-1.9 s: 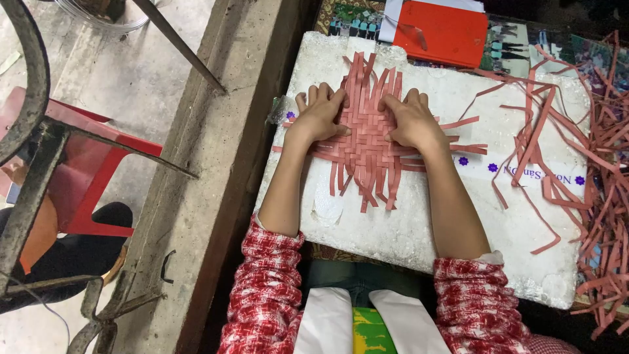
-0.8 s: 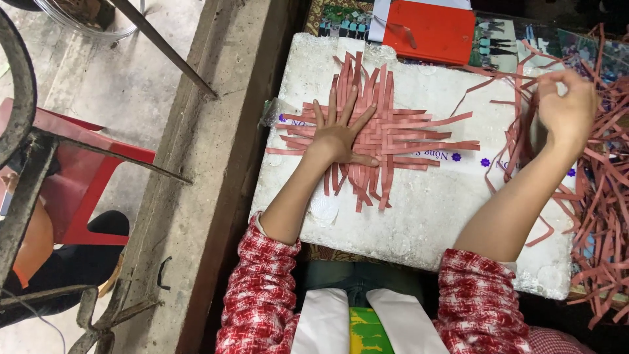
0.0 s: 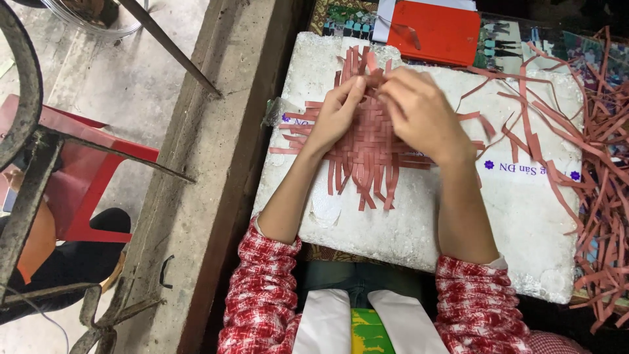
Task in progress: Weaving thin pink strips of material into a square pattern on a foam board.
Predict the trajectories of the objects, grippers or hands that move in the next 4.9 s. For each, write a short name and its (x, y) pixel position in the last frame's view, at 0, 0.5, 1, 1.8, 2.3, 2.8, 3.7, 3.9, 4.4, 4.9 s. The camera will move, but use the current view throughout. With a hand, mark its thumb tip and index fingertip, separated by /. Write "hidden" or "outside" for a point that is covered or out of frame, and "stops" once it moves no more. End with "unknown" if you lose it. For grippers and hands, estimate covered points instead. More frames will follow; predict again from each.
long pink strip: (385, 87) (385, 98) (383, 91) (395, 102) (379, 100) (371, 123) (378, 141) (381, 148) (376, 151) (403, 131)
bent pink strip: hidden hidden (431, 115) (511, 129) hidden hidden hidden hidden hidden hidden
left hand: (364, 82)/(383, 84) (343, 73)/(351, 71) (316, 62)/(325, 56) (344, 73)/(352, 64) (348, 75)/(361, 66) (349, 79)/(349, 75) (358, 93)/(365, 84) (354, 97)/(358, 89) (358, 93)/(361, 83) (359, 124)/(363, 110)
right hand: (383, 98)/(380, 100) (376, 119)/(366, 104) (437, 87)/(456, 111) (513, 67)/(520, 61) (363, 90)/(361, 98) (356, 97)/(363, 117) (361, 102)/(355, 117) (359, 111)/(348, 123) (362, 121)/(353, 120) (396, 126)/(399, 126)

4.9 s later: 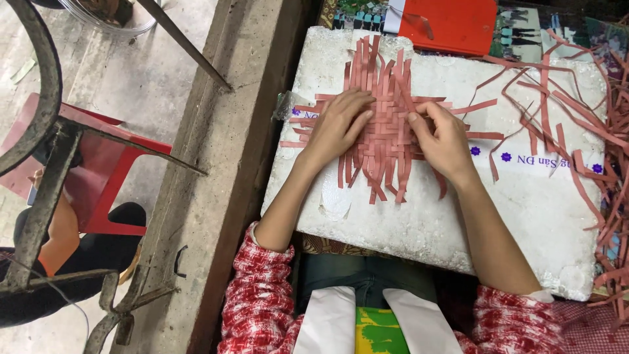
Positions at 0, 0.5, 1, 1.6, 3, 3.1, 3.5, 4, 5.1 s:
woven pink strip mat: (378, 132) (375, 141) (373, 137) (380, 154) (372, 165) stops
long pink strip: (417, 123) (415, 146) (416, 134) (438, 133) (379, 126) (373, 115) (351, 107) (351, 112) (338, 98)
left hand: (371, 116)/(375, 102) (371, 161)/(368, 132) (345, 135)/(332, 127) (332, 138)/(335, 132) (349, 95)/(353, 80) (337, 87)/(340, 71) (372, 112)/(378, 106) (394, 140)/(396, 135) (383, 127)/(389, 123)
right hand: (409, 117)/(412, 118) (407, 139)/(405, 143) (414, 138)/(421, 144) (436, 139)/(442, 145) (398, 156)/(385, 155) (404, 148)/(392, 150) (406, 144)/(400, 133) (401, 142)/(398, 141) (400, 143)/(392, 140)

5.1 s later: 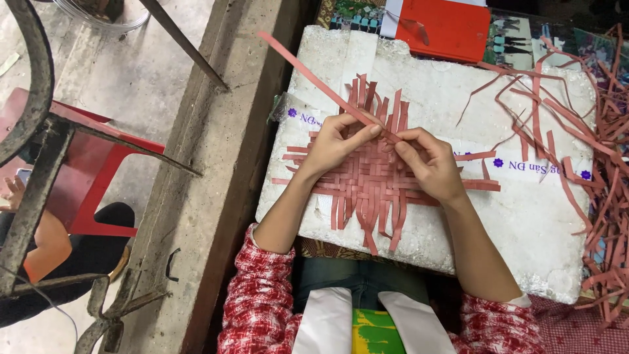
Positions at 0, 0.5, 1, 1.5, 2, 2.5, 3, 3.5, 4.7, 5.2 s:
long pink strip: (336, 98) (338, 90) (332, 94) (344, 101) (350, 114) (353, 115) (378, 105) (402, 107) (395, 112) (399, 115)
left hand: (380, 128)/(386, 124) (385, 131)/(390, 129) (389, 132)/(392, 131) (296, 78)/(304, 63) (290, 80)/(294, 68) (287, 81)/(288, 65) (334, 93)/(331, 65) (345, 123)/(338, 89) (364, 114)/(364, 110) (370, 113)/(366, 114)
right hand: (397, 144)/(389, 142) (396, 149)/(388, 148) (396, 146)/(389, 140) (418, 133)/(411, 136) (414, 145)/(409, 147) (415, 145)/(410, 150) (412, 132)/(406, 129) (403, 141)/(398, 136) (397, 141)/(392, 140) (398, 140)/(393, 138)

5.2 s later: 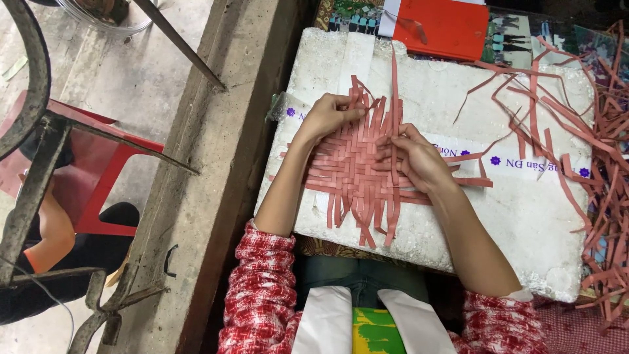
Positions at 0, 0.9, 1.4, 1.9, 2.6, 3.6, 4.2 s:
long pink strip: (395, 113) (419, 102) stops
left hand: (366, 112)/(362, 113) (369, 119)/(362, 101) (377, 125)/(369, 118) (379, 128)/(370, 122) (386, 124)/(378, 119) (388, 135)/(388, 107) (376, 141)/(389, 121)
right hand: (394, 138)/(390, 136) (408, 130)/(405, 126) stops

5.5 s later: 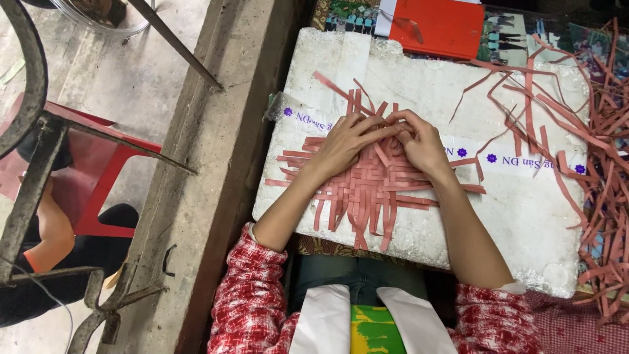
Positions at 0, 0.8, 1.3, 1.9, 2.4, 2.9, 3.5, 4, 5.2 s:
left hand: (363, 138)/(391, 128) (341, 107)/(344, 81) (354, 164)/(352, 93) (357, 164)/(345, 87) (357, 164)/(347, 91) (356, 164)/(347, 91) (356, 164)/(348, 91) (354, 150)/(342, 85) (355, 172)/(349, 135)
right hand: (400, 130)/(388, 119) (394, 133)/(401, 120) (396, 133)/(400, 134) (397, 136)/(400, 127) (363, 148)/(373, 128) (362, 149)/(372, 135) (362, 149)/(373, 145) (395, 158)/(403, 128) (387, 166)/(393, 143)

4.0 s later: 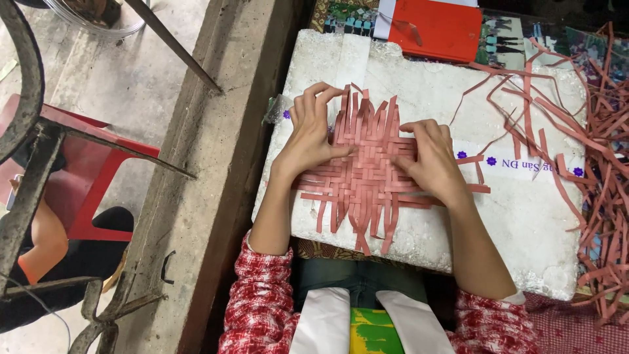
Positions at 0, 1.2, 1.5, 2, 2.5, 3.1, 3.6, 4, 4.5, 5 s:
left hand: (354, 154)/(342, 90) (354, 176)/(348, 138) (354, 174)/(348, 137) (335, 130)/(334, 112) (339, 134)/(335, 124) (336, 126)/(333, 126) (335, 125)/(331, 124) (339, 124)/(336, 124) (340, 125)/(336, 123) (341, 115)/(330, 90)
right hand: (395, 162)/(403, 132) (386, 169)/(392, 146) (386, 169)/(393, 148) (387, 170)/(393, 144) (353, 181)/(334, 174) (343, 182)/(327, 180) (343, 183)/(331, 187) (344, 184)/(332, 186) (343, 184)/(332, 187) (405, 141)/(393, 133)

